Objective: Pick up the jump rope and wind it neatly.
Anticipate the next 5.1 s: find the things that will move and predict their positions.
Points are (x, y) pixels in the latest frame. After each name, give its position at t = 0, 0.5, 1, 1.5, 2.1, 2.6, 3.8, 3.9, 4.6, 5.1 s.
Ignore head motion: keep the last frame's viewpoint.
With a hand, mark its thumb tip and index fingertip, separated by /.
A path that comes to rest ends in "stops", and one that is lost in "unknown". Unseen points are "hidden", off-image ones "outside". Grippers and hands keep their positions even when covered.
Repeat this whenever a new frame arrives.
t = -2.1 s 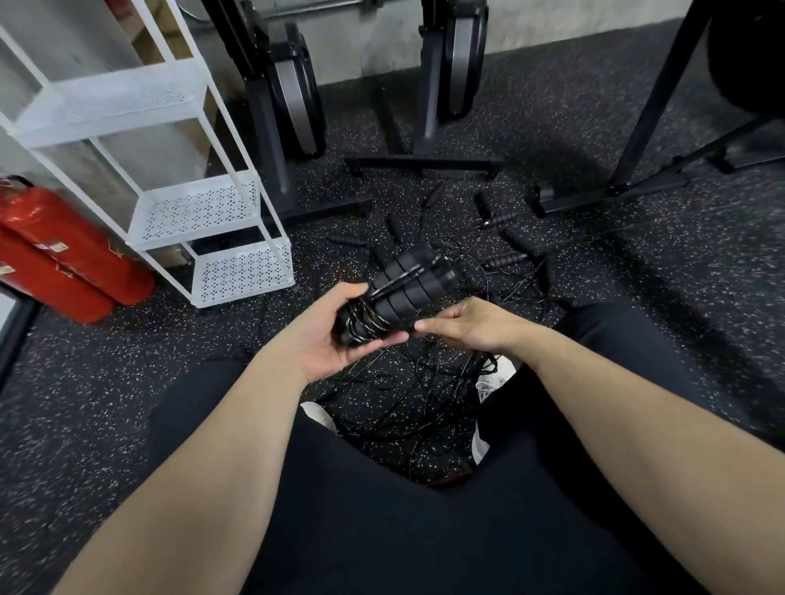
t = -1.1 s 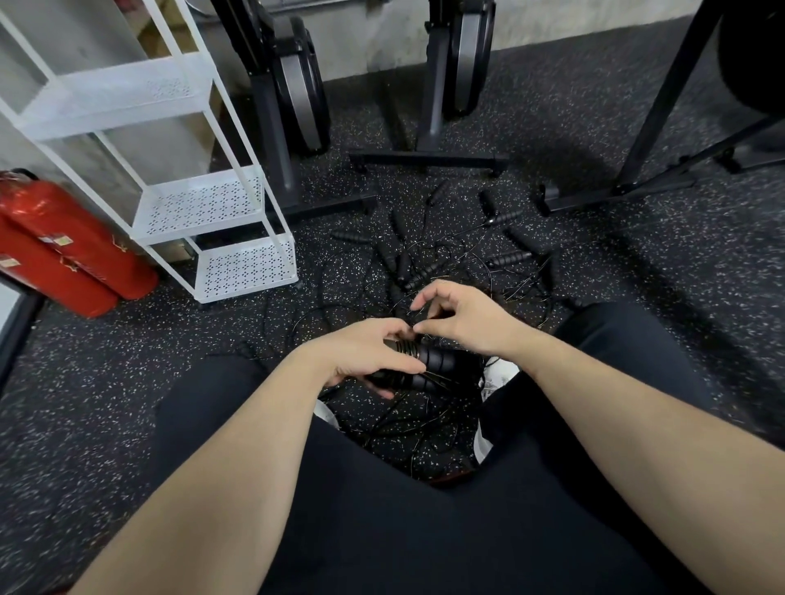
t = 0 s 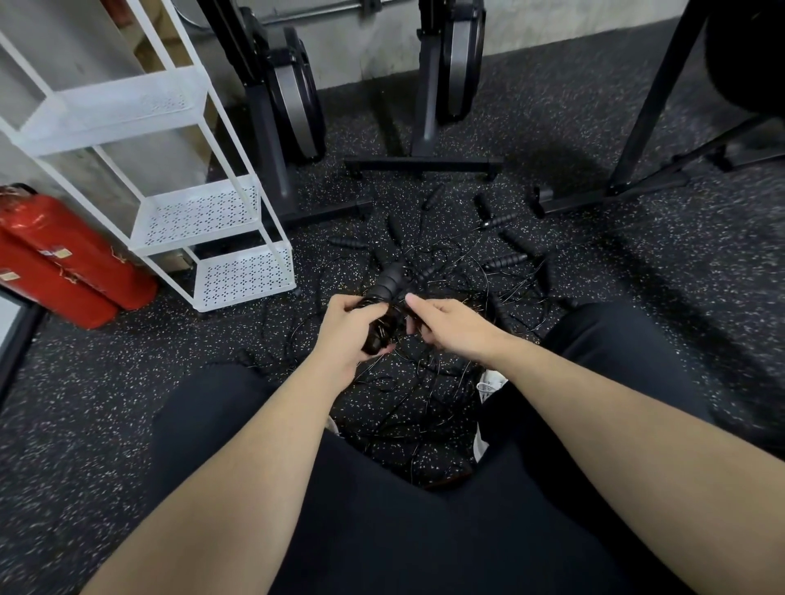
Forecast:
black jump rope with foam handles: (384, 309) (386, 301) (368, 290) (354, 275) (395, 331) (414, 377) (383, 333) (382, 326) (379, 302) (363, 296)
left hand: (386, 308)/(371, 302) (376, 282)/(391, 300) (359, 280)/(366, 286) (337, 268)/(356, 277) (386, 323)/(381, 316) (409, 372)/(402, 350) (390, 321)/(383, 310) (385, 318)/(383, 304) (368, 282)/(400, 307) (355, 279)/(374, 290)
right hand: (405, 296)/(410, 331) (399, 306)/(409, 330) (405, 309)/(407, 332) (402, 317)/(415, 346) (445, 334)/(441, 337) (413, 347)/(432, 350) (399, 309)/(402, 340) (401, 308)/(403, 340) (396, 301)/(411, 339) (406, 295)/(403, 326)

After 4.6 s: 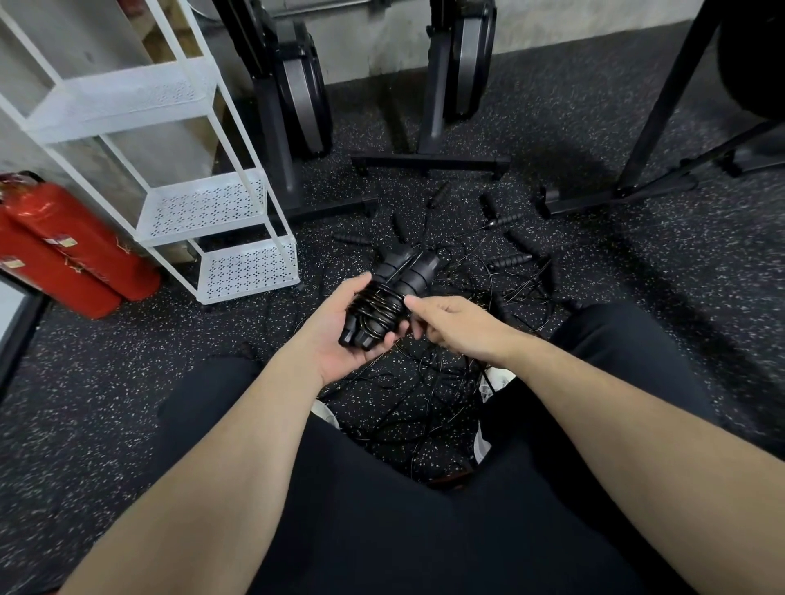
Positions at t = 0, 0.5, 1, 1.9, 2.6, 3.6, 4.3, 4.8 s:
black jump rope with foam handles: (386, 298) (371, 291) (342, 271) (396, 332) (406, 379) (387, 323) (388, 311) (371, 299)
left hand: (376, 277)/(407, 303) (363, 274)/(381, 286) (334, 260)/(357, 266) (394, 318)/(394, 316) (417, 379)/(417, 369) (402, 316)/(394, 302) (386, 300)/(409, 312) (368, 270)/(394, 293)
right hand: (404, 297)/(417, 335) (414, 292)/(410, 322) (414, 301)/(407, 325) (443, 329)/(443, 344) (411, 339)/(412, 339) (405, 310)/(405, 329) (414, 301)/(419, 322) (420, 294)/(418, 324)

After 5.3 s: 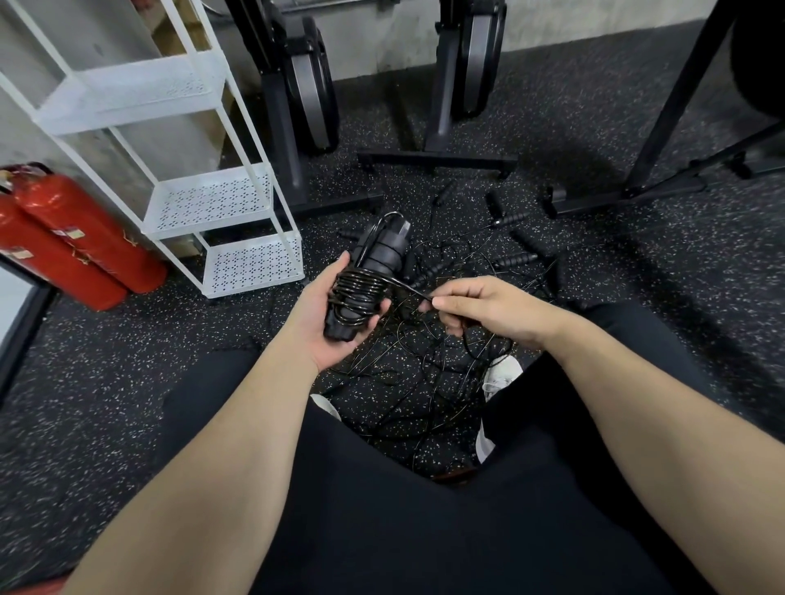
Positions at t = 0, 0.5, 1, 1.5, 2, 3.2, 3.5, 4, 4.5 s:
black jump rope with foam handles: (365, 278) (392, 313) (426, 369) (419, 372) (417, 321) (405, 316) (406, 318) (390, 274) (434, 296)
left hand: (358, 257)/(388, 277) (388, 276)/(414, 309) (432, 346)/(446, 325) (438, 391)/(420, 342) (434, 330)/(415, 318) (408, 276)/(431, 317) (414, 293)/(414, 304) (402, 284)/(386, 279) (438, 312)/(426, 301)
right hand: (432, 299)/(418, 309) (429, 317)/(450, 337) (444, 344)/(456, 339) (422, 341)/(429, 347) (419, 321)/(414, 300) (422, 296)/(449, 328) (426, 298)/(452, 321) (448, 290)/(455, 324) (452, 306)/(446, 317)

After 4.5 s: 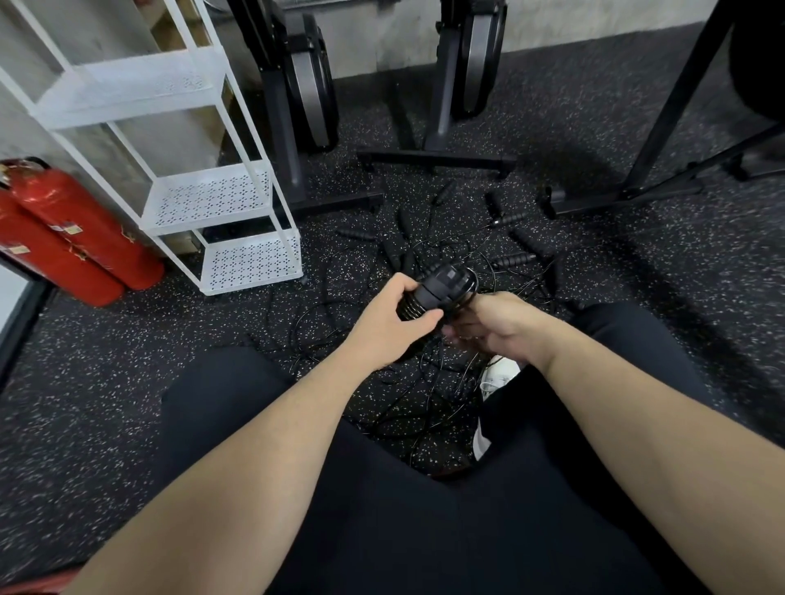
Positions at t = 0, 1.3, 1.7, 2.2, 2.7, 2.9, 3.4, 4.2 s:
black jump rope with foam handles: (433, 294) (406, 303) (407, 306) (412, 311) (411, 288) (414, 288) (415, 312) (404, 270)
left hand: (437, 310)/(425, 299) (403, 279)/(402, 289) (406, 279)/(404, 286) (413, 287)/(407, 292) (424, 297)/(400, 294) (426, 293)/(405, 294) (421, 289)/(409, 293) (422, 274)/(397, 254)
right hand: (451, 304)/(445, 315) (439, 280)/(431, 261) (435, 280)/(426, 261) (433, 285)/(437, 251) (425, 283)/(429, 287) (432, 279)/(432, 283) (454, 258)/(450, 260) (419, 249)/(413, 246)

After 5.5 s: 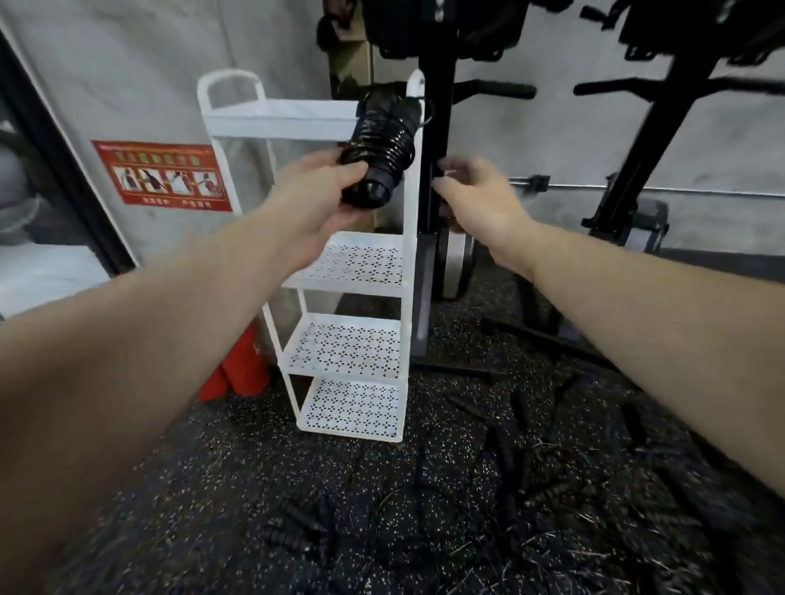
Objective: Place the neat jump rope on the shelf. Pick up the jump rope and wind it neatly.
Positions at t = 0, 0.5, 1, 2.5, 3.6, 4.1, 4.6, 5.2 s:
black jump rope with foam handles: (381, 145) (332, 71) (344, 97) hidden hidden hidden hidden hidden
black jump rope with foam handles: hidden hidden hidden hidden (549, 553) (551, 553) (590, 562) (605, 589)
left hand: (362, 172)/(359, 164) (318, 75)/(321, 79) (314, 99)/(325, 112) (629, 544)/(628, 530) (521, 562)/(528, 565) (532, 545)/(538, 548) (587, 574)/(586, 584) outside
right hand: (438, 178)/(438, 163) (395, 161)/(387, 108) (390, 160)/(387, 110) (691, 551)/(684, 547) (544, 537)/(560, 536) (557, 546)/(555, 554) (594, 529)/(597, 539) (600, 530)/(612, 563)

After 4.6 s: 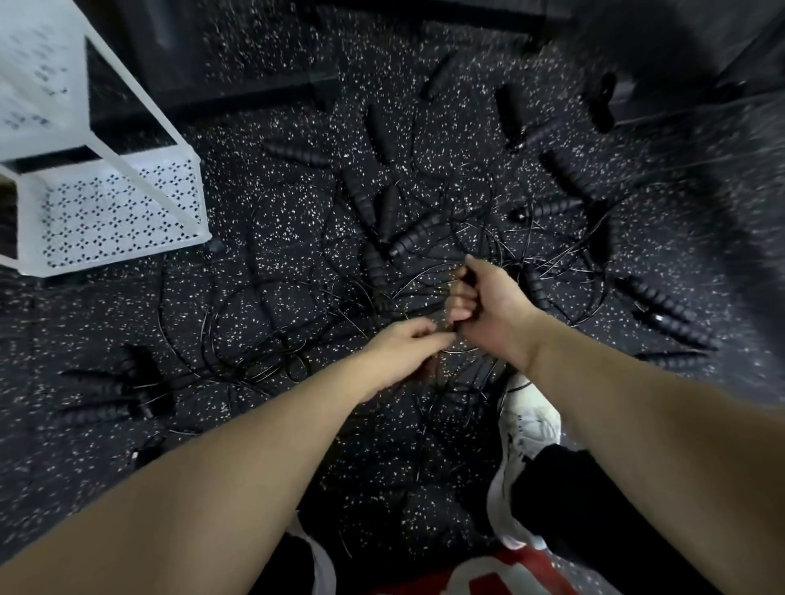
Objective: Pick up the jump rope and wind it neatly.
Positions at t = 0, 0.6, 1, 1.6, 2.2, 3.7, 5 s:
black jump rope with foam handles: (456, 307) (466, 355) (481, 416) (548, 522) outside outside outside
left hand: (452, 324)/(453, 331) (451, 405)/(448, 404) (463, 337)/(480, 372) (544, 557)/outside unknown
right hand: (462, 262)/(464, 277) (458, 276)/(472, 326) (450, 421)/(480, 530) (571, 503)/(580, 435) outside outside outside

